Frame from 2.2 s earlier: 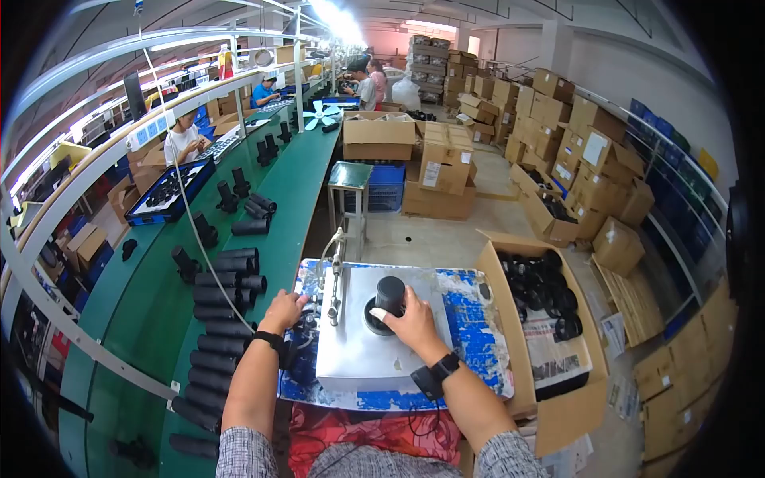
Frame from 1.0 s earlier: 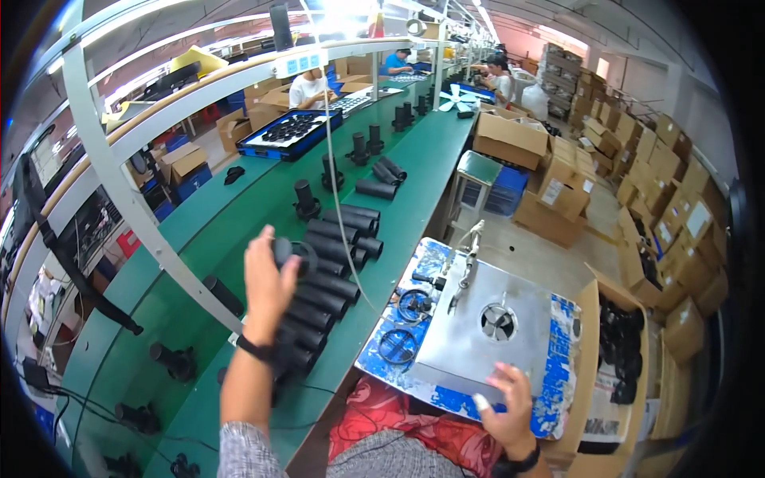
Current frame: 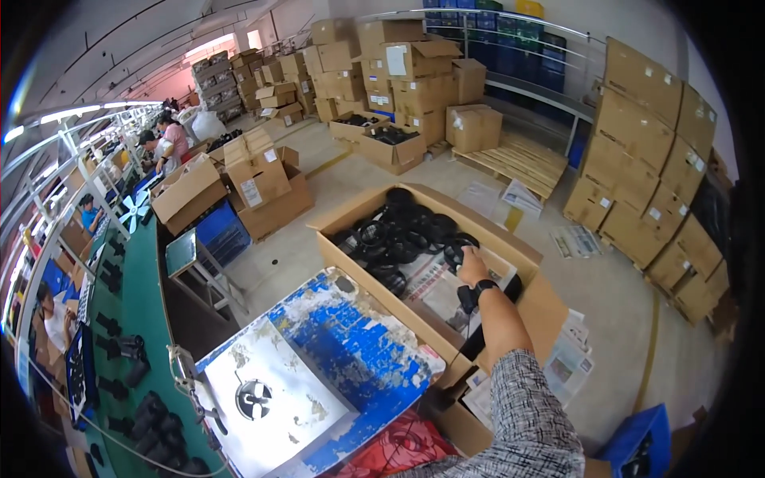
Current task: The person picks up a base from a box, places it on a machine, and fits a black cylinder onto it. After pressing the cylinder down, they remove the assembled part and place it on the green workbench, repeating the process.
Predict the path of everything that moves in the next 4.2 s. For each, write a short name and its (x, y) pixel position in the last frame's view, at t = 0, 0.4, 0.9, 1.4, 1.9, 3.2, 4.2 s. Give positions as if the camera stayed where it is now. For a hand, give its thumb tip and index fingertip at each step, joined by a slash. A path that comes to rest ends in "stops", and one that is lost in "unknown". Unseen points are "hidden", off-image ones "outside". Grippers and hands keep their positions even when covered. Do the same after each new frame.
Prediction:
black spoked ring base: (458, 255) (436, 265) (289, 454) (288, 462) (260, 402) (258, 392) (263, 389)
left hand: outside (289, 472)/(275, 460) (296, 458)/(285, 442) (291, 466)/(275, 452) (267, 416)/(246, 409) (222, 423)/(215, 416) (208, 422)/(197, 418)
right hand: (460, 264)/(463, 245) (439, 285)/(439, 266) (337, 473)/(302, 457) (300, 456)/(284, 443) (276, 411)/(269, 386) (277, 416)/(263, 385) (275, 408)/(264, 365)

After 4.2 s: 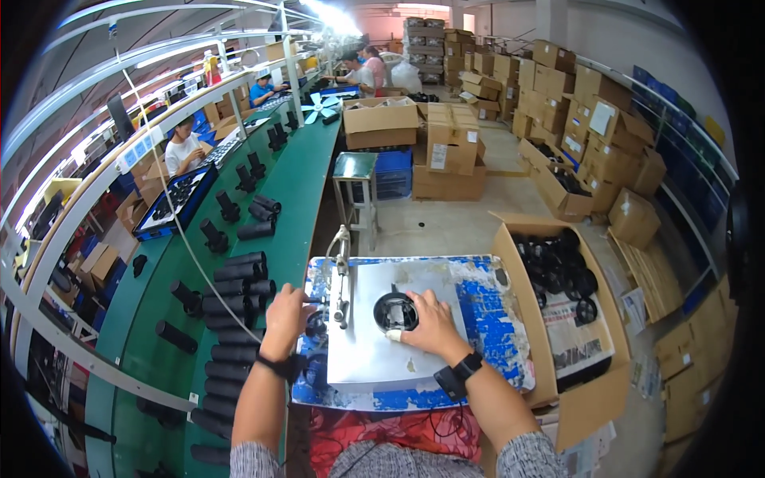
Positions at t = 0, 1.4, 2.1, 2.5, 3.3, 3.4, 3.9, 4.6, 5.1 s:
black spoked ring base: (396, 313) (404, 310) (388, 316) (388, 316) (388, 316) (388, 316) (388, 316) (386, 316) (336, 303)
black cylinder: (176, 337) (176, 337) (177, 328) (284, 376) (393, 292) (393, 292) (395, 295) (392, 294) (405, 307)
left hand: (311, 310)/(305, 300) (397, 342)/(399, 319) (179, 323)/(174, 310) (305, 396)/(306, 369) (359, 358)/(359, 348) (360, 359)/(360, 349) (358, 359)/(360, 350) (306, 306)/(301, 305) (298, 419)/(285, 403)
right hand: (394, 335)/(411, 295) (412, 303)/(416, 287) (436, 354)/(440, 344) (347, 397)/(348, 360) (383, 312)/(406, 285) (383, 312)/(407, 287) (387, 316)/(401, 286) (380, 313)/(404, 286) (385, 328)/(406, 267)

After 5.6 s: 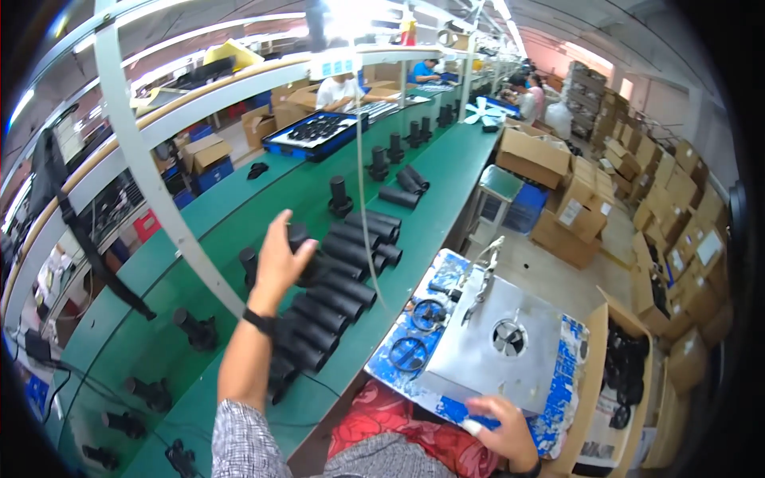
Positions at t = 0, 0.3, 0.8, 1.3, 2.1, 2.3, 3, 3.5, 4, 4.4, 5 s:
black spoked ring base: (311, 268) hidden hidden hidden hidden hidden hidden (359, 227) stops
black cylinder: (299, 243) hidden hidden hidden hidden hidden hidden (355, 211) stops
black spoked ring base: (620, 416) (620, 416) (620, 416) (619, 427) hidden hidden (448, 384) (489, 388) (498, 378) (515, 339) (512, 335)
left hand: (310, 243)/(290, 217) (311, 229)/(301, 209) (322, 235)/(317, 221) (392, 384)/(394, 365) (462, 384)/(472, 357) (472, 397)/(478, 370) (437, 384)/(433, 360) (481, 388)/(478, 372) (491, 379)/(488, 359) (510, 338)/(506, 321) (493, 336)/(491, 325)
right hand: (467, 427)/(473, 402) (516, 463)/(523, 453) (588, 443)/(599, 439) (608, 431)/(614, 428) (340, 374)/(356, 352) (375, 389)/(382, 366) (487, 219)/(481, 209) (496, 395)/(508, 373) (497, 386)/(519, 367) (517, 344)/(533, 334) (509, 348)/(527, 322)

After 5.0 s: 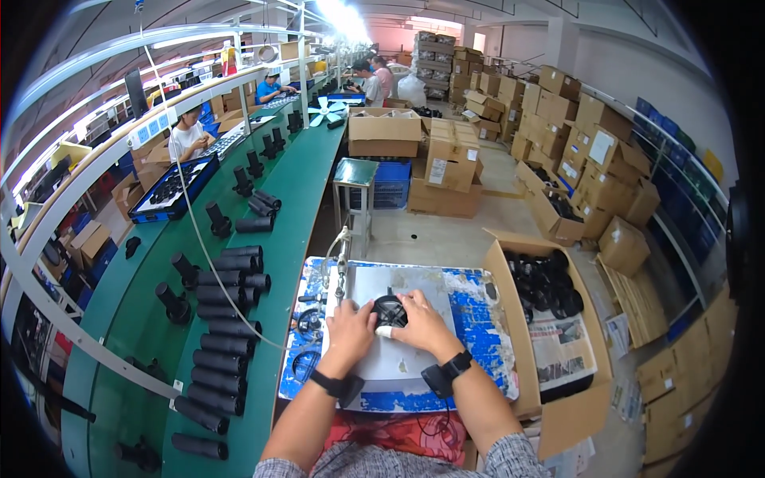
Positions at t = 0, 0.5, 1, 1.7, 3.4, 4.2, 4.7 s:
black cylinder: (200, 447) (200, 447) (200, 447) (200, 447) (204, 442) (350, 384) (414, 293)
left hand: (373, 322)/(367, 312) (301, 300)/(304, 287) (340, 329)/(340, 316) (394, 335)/(395, 322) (207, 437)/(211, 418) (355, 390)/(346, 357) (356, 361)/(355, 358)
right hand: (393, 326)/(402, 295) (390, 334)/(403, 295) (389, 329)/(399, 294) (399, 303)/(400, 290) (447, 318)/(450, 307) (358, 397)/(360, 350) (397, 303)/(413, 278)

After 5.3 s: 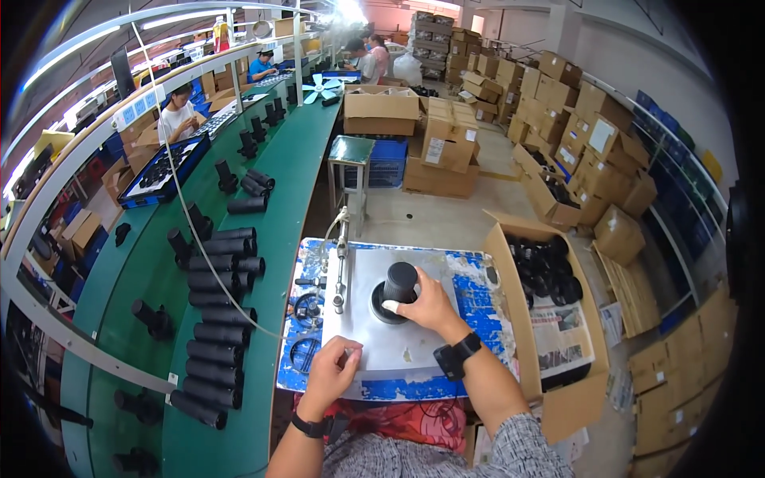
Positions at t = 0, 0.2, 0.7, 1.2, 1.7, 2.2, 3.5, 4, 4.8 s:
black spoked ring base: (391, 302) (391, 302) (387, 304) (384, 301) (295, 363) (256, 404) (151, 385) hidden hidden
black cylinder: (400, 284) (400, 283) (395, 283) (393, 284) (305, 405) (269, 441) (132, 383) hidden hidden
left hand: (357, 353)/(358, 350) (326, 326)/(329, 320) (308, 283)/(300, 283) (306, 388)/(301, 376) (325, 417)/(312, 414) (296, 430)/(276, 423) (137, 388)/(123, 367) (115, 365)/(109, 356) (219, 396)/(200, 390)
right hand: (387, 305)/(405, 274) (382, 301)/(405, 268) (383, 302)/(405, 277) (386, 296)/(402, 272) (330, 420)/(326, 406) (310, 440)/(304, 430) (438, 400)/(440, 395) (448, 405)/(450, 396) (524, 296)/(524, 286)

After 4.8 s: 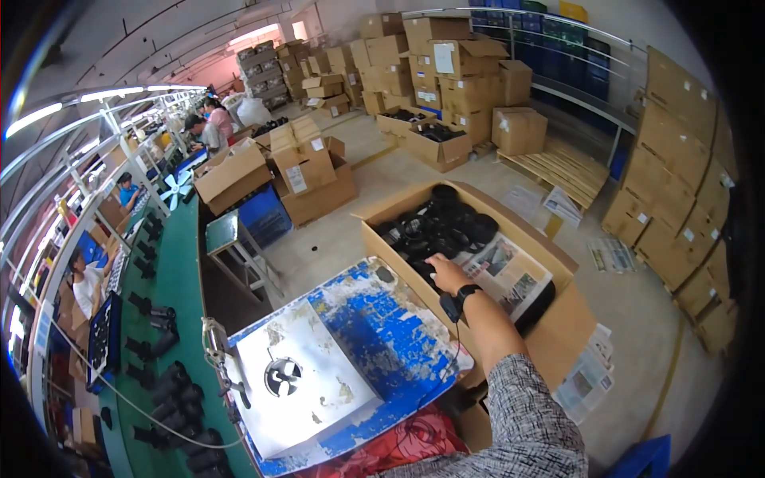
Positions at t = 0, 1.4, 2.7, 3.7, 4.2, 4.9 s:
black spoked ring base: (433, 270) (303, 437) (287, 372) stops
left hand: outside (304, 440)/(288, 426) (241, 404)/(232, 395) (295, 396)/(286, 383) (301, 389)/(300, 375) (289, 410)/(277, 390)
right hand: (435, 272)/(428, 262) (314, 437)/(305, 416) (295, 386)/(283, 347) (295, 366)/(285, 344) (294, 351)/(290, 342) (300, 356)/(294, 339)

